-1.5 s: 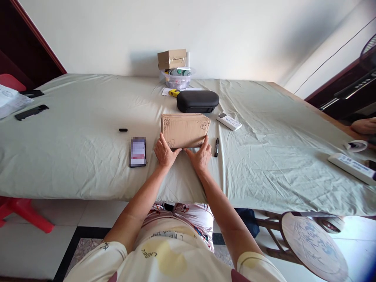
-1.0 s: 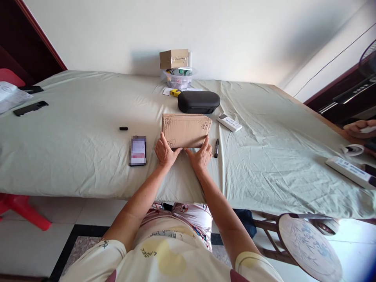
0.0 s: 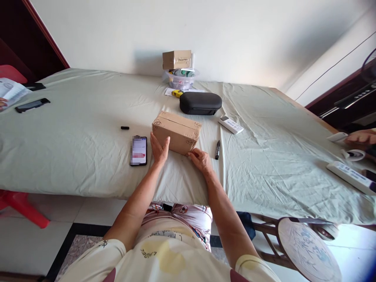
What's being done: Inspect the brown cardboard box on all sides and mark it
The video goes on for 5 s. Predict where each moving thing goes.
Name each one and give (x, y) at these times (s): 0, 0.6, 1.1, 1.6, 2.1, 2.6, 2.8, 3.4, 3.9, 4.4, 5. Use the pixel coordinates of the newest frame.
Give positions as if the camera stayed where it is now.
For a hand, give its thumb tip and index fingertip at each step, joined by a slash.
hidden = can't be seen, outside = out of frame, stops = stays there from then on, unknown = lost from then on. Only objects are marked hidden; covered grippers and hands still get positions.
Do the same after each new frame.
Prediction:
brown cardboard box with corner doodles: (176, 132) (177, 130) (184, 129) (185, 129) (191, 129) (192, 129) (191, 130) (182, 124) (188, 125) stops
left hand: (168, 137)/(151, 131) (184, 146)/(170, 132) (182, 145)/(174, 133) (188, 151)/(186, 142) (188, 153)/(190, 146) (186, 150)/(189, 144) (183, 148)/(186, 142) (168, 140)/(169, 134) (171, 140)/(171, 135) (170, 142)/(171, 139) (171, 147)/(173, 141)
right hand: (188, 153)/(190, 156) (180, 154)/(184, 160) (188, 149)/(188, 156) (192, 146)/(196, 151) (215, 140)/(216, 142) (215, 140)/(211, 138) (213, 141)/(209, 138) (201, 143)/(196, 144) (184, 151)/(189, 150) (190, 149)/(192, 150) (192, 150)/(193, 151)

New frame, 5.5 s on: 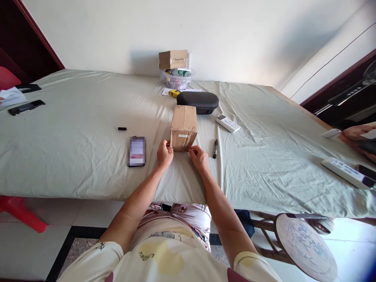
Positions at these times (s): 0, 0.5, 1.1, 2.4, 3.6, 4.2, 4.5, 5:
brown cardboard box with corner doodles: (184, 128) (188, 130) (187, 129) (190, 131) (193, 133) (192, 135) (189, 135) (185, 131)
left hand: (168, 147)/(170, 143) (169, 149)/(172, 146) (170, 150)/(172, 147) (174, 146)/(164, 134) unknown
right hand: (190, 150)/(189, 151) (200, 144)/(197, 148) (194, 144)/(195, 149) (179, 154)/(182, 156) (193, 146)/(195, 135) (207, 144)/(219, 133) (204, 144)/(213, 134) (199, 145)/(204, 139)

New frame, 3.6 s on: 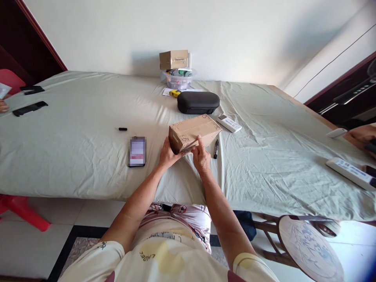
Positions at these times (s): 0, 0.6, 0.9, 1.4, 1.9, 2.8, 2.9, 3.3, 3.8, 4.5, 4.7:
brown cardboard box with corner doodles: (194, 133) (192, 136) (190, 135) (185, 131) stops
right hand: (193, 147)/(196, 136) (207, 144)/(219, 133) (205, 144)/(213, 134) (200, 145)/(204, 139) (204, 143)/(205, 144) (200, 147)/(202, 148) (199, 147)/(201, 149) (197, 148)/(200, 150) (198, 145)/(199, 151) stops

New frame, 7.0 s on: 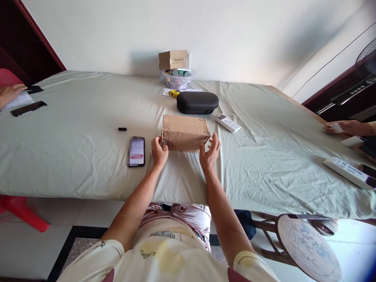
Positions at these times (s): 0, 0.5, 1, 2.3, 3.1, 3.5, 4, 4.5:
brown cardboard box with corner doodles: (185, 133) (185, 132) (185, 132) (176, 129) (178, 126) (183, 130) (181, 130) (179, 130)
left hand: (162, 145)/(161, 138) (177, 146)/(182, 136) (174, 147)/(181, 134) (184, 149)/(174, 132) (177, 146)/(170, 133) (177, 145)/(169, 133) (171, 141)/(167, 134) (175, 144)/(165, 131)
right hand: (201, 143)/(210, 133) (183, 145)/(185, 134) (197, 143)/(201, 132) (179, 154)/(180, 156) (190, 148)/(194, 139) (187, 149)/(190, 146) stops

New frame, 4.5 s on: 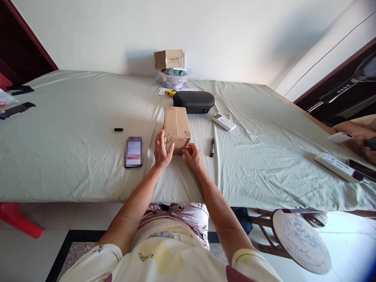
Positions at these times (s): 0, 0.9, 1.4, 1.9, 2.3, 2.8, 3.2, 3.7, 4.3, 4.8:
left hand: (172, 143)/(163, 130) (172, 143)/(167, 133) (169, 141)/(162, 133) (166, 139)/(161, 136) (165, 139)/(164, 144) (164, 139)/(161, 140) (172, 142)/(162, 132) (175, 144)/(170, 136) (171, 143)/(170, 138) (165, 142)/(166, 136)
right hand: (183, 149)/(185, 147) (185, 148)/(191, 135) (183, 149)/(184, 137) (195, 145)/(194, 139) (195, 145)/(193, 140) (186, 148)/(189, 143) (179, 152)/(179, 145) (176, 152)/(175, 141) (198, 141)/(203, 132) (194, 144)/(196, 139)

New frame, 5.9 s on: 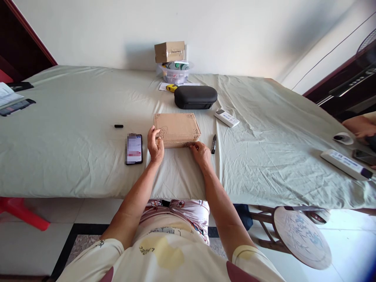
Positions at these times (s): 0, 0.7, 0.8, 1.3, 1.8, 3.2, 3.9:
brown cardboard box with corner doodles: (177, 129) (181, 129) (182, 129) (183, 128) (189, 127) (183, 127) (184, 126)
black marker pen: (214, 144) (214, 144) (214, 144) (214, 144) (214, 144) (212, 141) (203, 138)
left hand: (157, 137)/(159, 131) (165, 136)/(164, 131) (164, 136)/(165, 130) (167, 136)/(168, 131) (175, 142)/(175, 134) (172, 139)/(169, 134) (170, 139)/(169, 134)
right hand: (192, 146)/(191, 147) (199, 137)/(199, 140) (199, 137)/(200, 139) (192, 138)/(203, 129) (179, 140)/(178, 136) (211, 145)/(207, 142) (196, 139)/(201, 134)

